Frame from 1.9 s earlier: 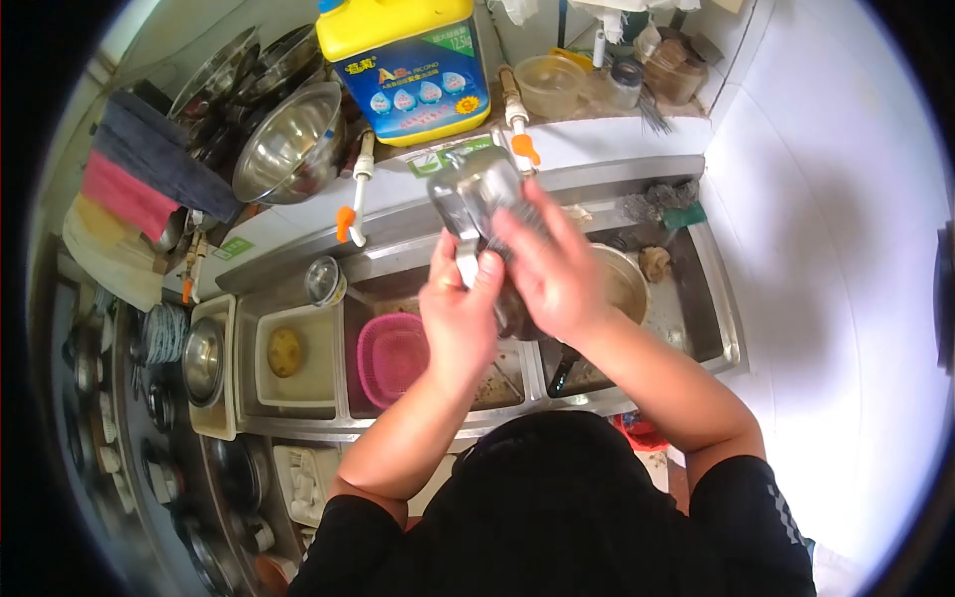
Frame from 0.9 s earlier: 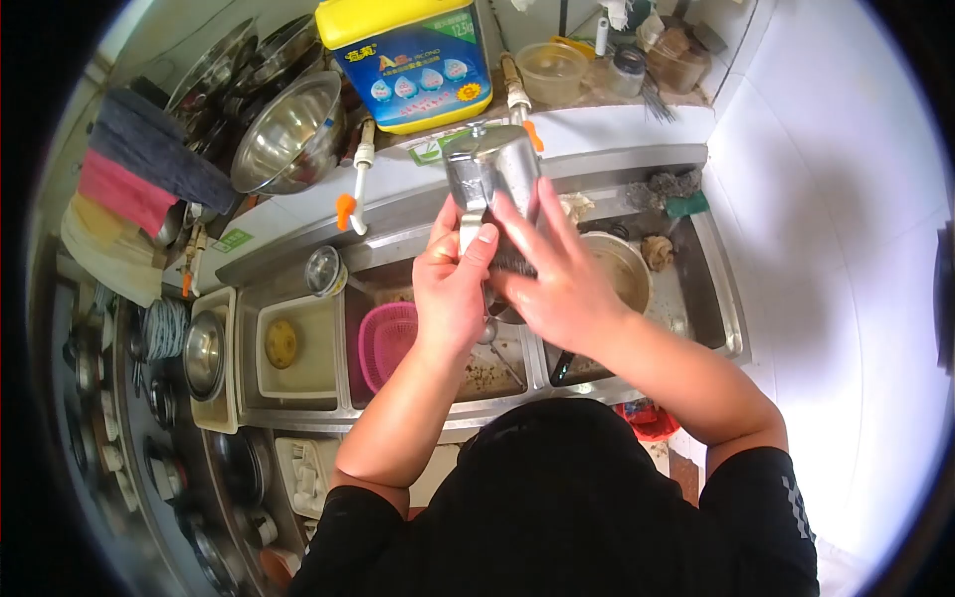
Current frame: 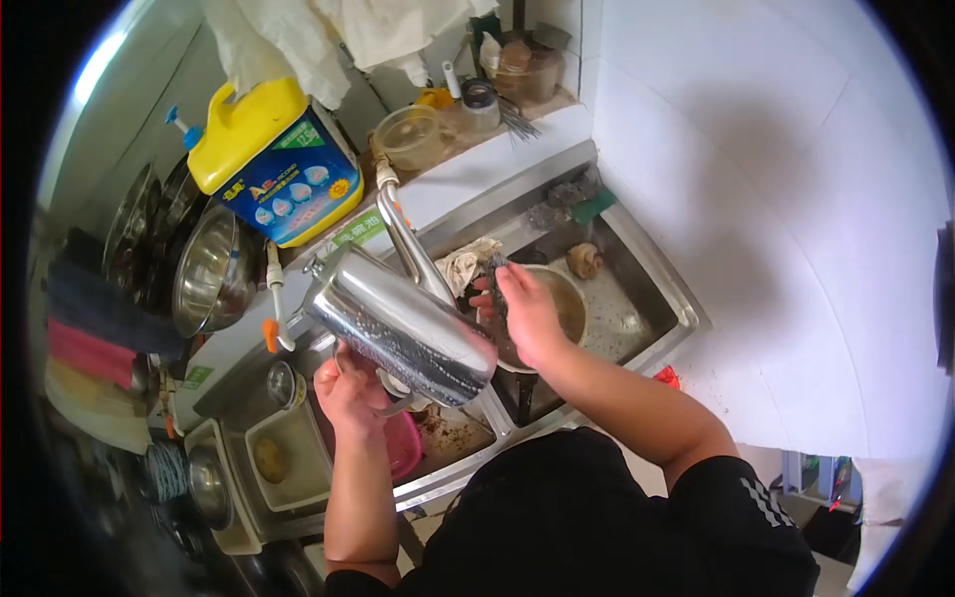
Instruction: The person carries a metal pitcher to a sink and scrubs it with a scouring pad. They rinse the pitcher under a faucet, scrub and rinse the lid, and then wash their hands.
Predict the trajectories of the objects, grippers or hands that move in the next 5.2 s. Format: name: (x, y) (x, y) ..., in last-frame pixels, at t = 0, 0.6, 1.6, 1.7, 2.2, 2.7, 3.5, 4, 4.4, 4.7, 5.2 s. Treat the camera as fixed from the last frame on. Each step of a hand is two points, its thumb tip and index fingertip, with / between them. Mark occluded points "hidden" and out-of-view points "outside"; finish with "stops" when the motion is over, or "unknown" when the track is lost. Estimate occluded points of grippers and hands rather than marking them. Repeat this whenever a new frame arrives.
stainless steel pitcher with lid and spout: (403, 328) (442, 345) (449, 347) (443, 347) (389, 373) (404, 393) (396, 396) (401, 399) (392, 389) (376, 389) (372, 388)
steel wool scouring pad: (495, 287) (469, 281) (505, 312) (501, 315) (449, 343) (412, 340) (414, 345) (418, 331) (420, 320) (396, 327) (385, 336)
left hand: (357, 371)/(358, 381) (386, 358)/(386, 374) (388, 331)/(397, 320) (379, 330)/(392, 315) (331, 342)/(353, 330) (353, 334)/(367, 341) (365, 336)/(373, 356) (378, 332)/(385, 348) (360, 331)/(370, 341) (345, 320)/(357, 337) (341, 319)/(352, 339)
right hand: (498, 271)/(489, 268) (457, 291)/(450, 286) (479, 323)/(471, 299) (486, 314)/(472, 298) (458, 349)/(440, 324) (442, 355)/(417, 327) (430, 347)/(414, 336) (413, 348)/(406, 343) (426, 343)/(414, 335) (412, 346)/(393, 321) (394, 339)/(382, 328)

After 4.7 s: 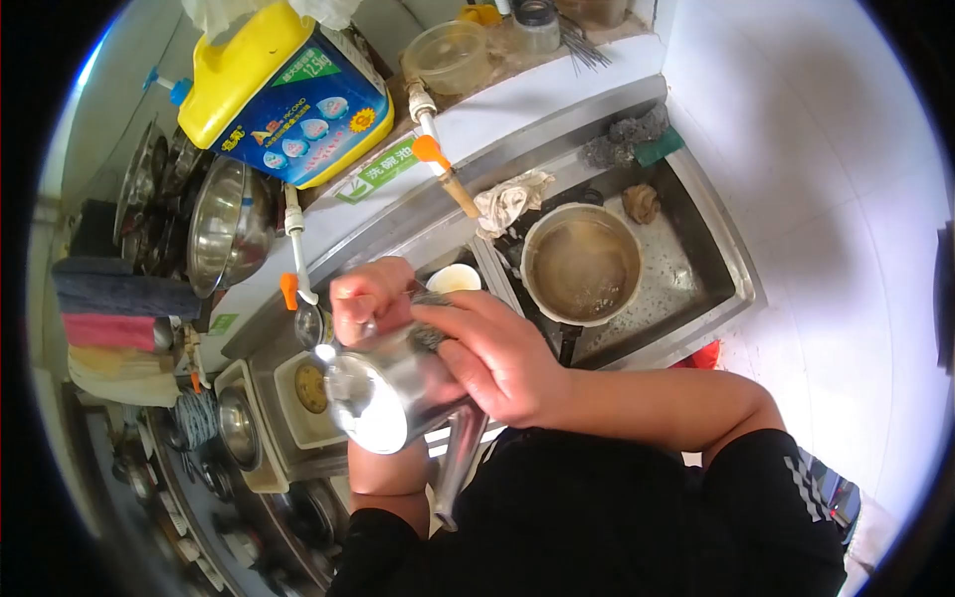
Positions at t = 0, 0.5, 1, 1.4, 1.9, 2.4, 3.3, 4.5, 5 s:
stainless steel pitcher with lid and spout: (406, 382) (401, 380) (400, 355) (395, 328) (402, 351) (423, 327) (427, 331) (400, 355) (435, 301)
steel wool scouring pad: (430, 321) (416, 317) (422, 297) (461, 336) (412, 341) (485, 313) (441, 329) (474, 338) (516, 295)
left hand: (366, 301)/(382, 315) (361, 300)/(377, 317) (345, 280)/(367, 307) (350, 296)/(372, 279) (372, 285)/(393, 298) (367, 294)/(401, 279) (422, 291)/(432, 283) (352, 293)/(378, 305) (358, 273)/(384, 257)
right hand: (450, 345)/(426, 313) (427, 322)/(413, 305) (435, 304)/(425, 302) (471, 349)/(454, 327) (437, 357)/(398, 345) (493, 337)/(468, 306) (448, 370)/(410, 358) (486, 360)/(449, 346) (489, 324)/(499, 260)

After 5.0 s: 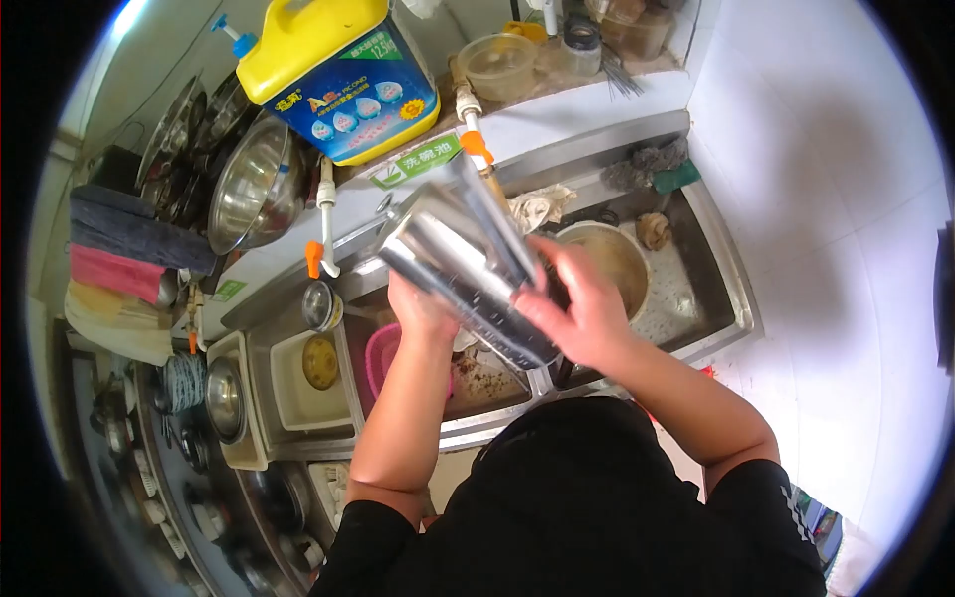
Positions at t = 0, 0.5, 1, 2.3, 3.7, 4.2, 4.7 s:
stainless steel pitcher with lid and spout: (466, 281) (518, 274) (516, 312) (496, 272) (489, 314) (471, 332) (457, 335)
steel wool scouring pad: (549, 276) (577, 255) (583, 230) (539, 271) (516, 310) (484, 321) (486, 323)
left hand: (396, 243)/(424, 232) (490, 289)/(476, 295) (464, 292)/(465, 306) (512, 310)/(502, 302) (494, 354)/(471, 356) (486, 366)/(462, 369) (475, 366)/(452, 373)
right hand: (521, 300)/(537, 244) (560, 238)/(564, 231) (569, 245)/(568, 226) (536, 281)/(532, 257) (520, 319)/(514, 296) (490, 322)/(485, 306) (490, 320)/(498, 309)

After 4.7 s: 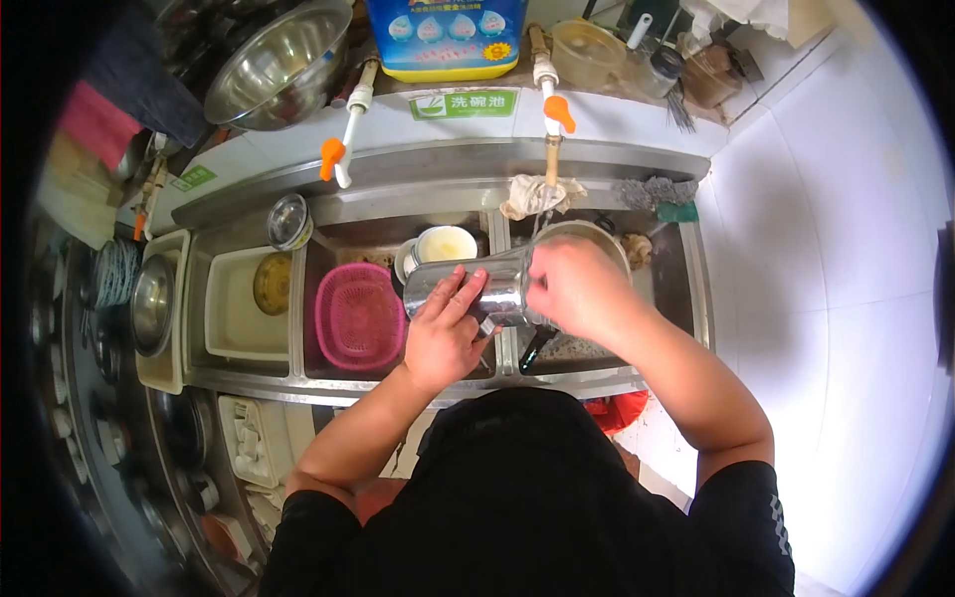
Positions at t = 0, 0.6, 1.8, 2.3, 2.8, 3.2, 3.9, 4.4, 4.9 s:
stainless steel pitcher with lid and spout: (480, 290) (515, 305) (504, 293) (509, 284) (517, 293) (522, 300) (527, 298) (526, 292) (520, 290)
steel wool scouring pad: (531, 284) (553, 276) (520, 281) (567, 294) (566, 292) (550, 285) (567, 272) (566, 273) (561, 281)
left hand: (490, 327)/(465, 328) (502, 342)/(465, 340) (503, 328)/(469, 332) (491, 323)/(463, 317) (497, 332)/(479, 315) (507, 340)/(473, 335) (510, 341)/(492, 325) (510, 332)/(478, 328) (503, 331)/(471, 329)
right hand: (538, 281)/(548, 273) (559, 281)/(544, 260) (541, 314)/(532, 298) (582, 312)/(571, 290) (577, 308)/(563, 293) (572, 306)/(559, 280) (580, 286)/(575, 266) (582, 284)/(576, 265) (574, 297)/(570, 278)

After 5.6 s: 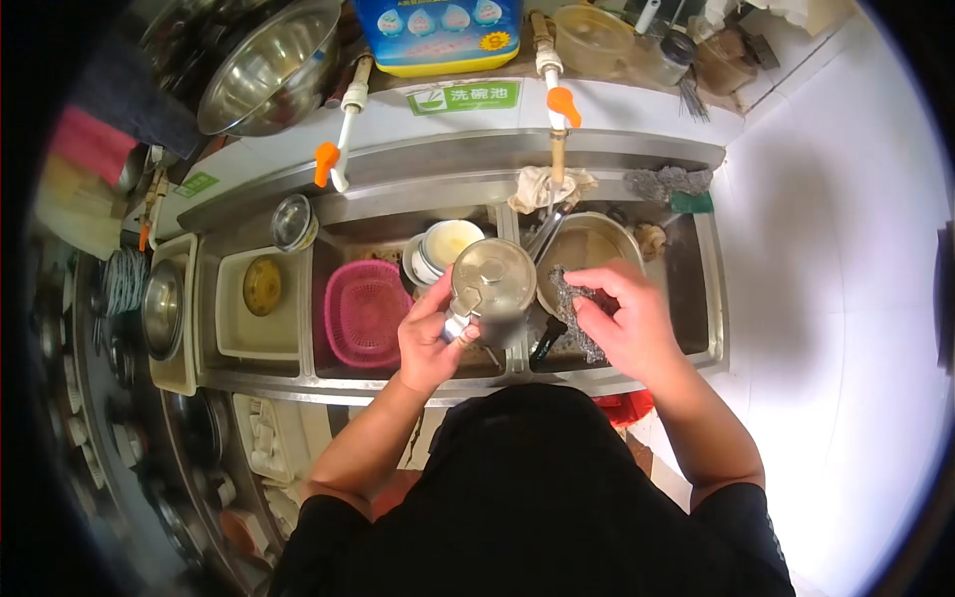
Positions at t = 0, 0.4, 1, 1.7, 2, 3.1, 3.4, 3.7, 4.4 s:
stainless steel pitcher with lid and spout: (494, 287) (486, 264) (513, 264) (550, 321) (520, 298) (492, 164) (514, 177) stops
steel wool scouring pad: (579, 313) (545, 297) (565, 293) (529, 285) (594, 317) (593, 277) (567, 252) (535, 234) (608, 159)
left hand: (482, 328)/(467, 314) (481, 311)/(466, 303) (499, 314)/(464, 312) (522, 365)/(480, 359) (496, 342)/(460, 341) (489, 195)/(472, 201) (501, 211)/(487, 209) (503, 222)/(479, 206) (530, 211)/(547, 217)
right hand: (580, 305)/(573, 279) (545, 304)/(544, 264) (566, 281)/(568, 249) (556, 292)/(540, 274) (590, 302)/(589, 285) (589, 286)/(590, 274) (560, 270)/(562, 260) (543, 242)/(536, 239) (550, 190)/(543, 199)

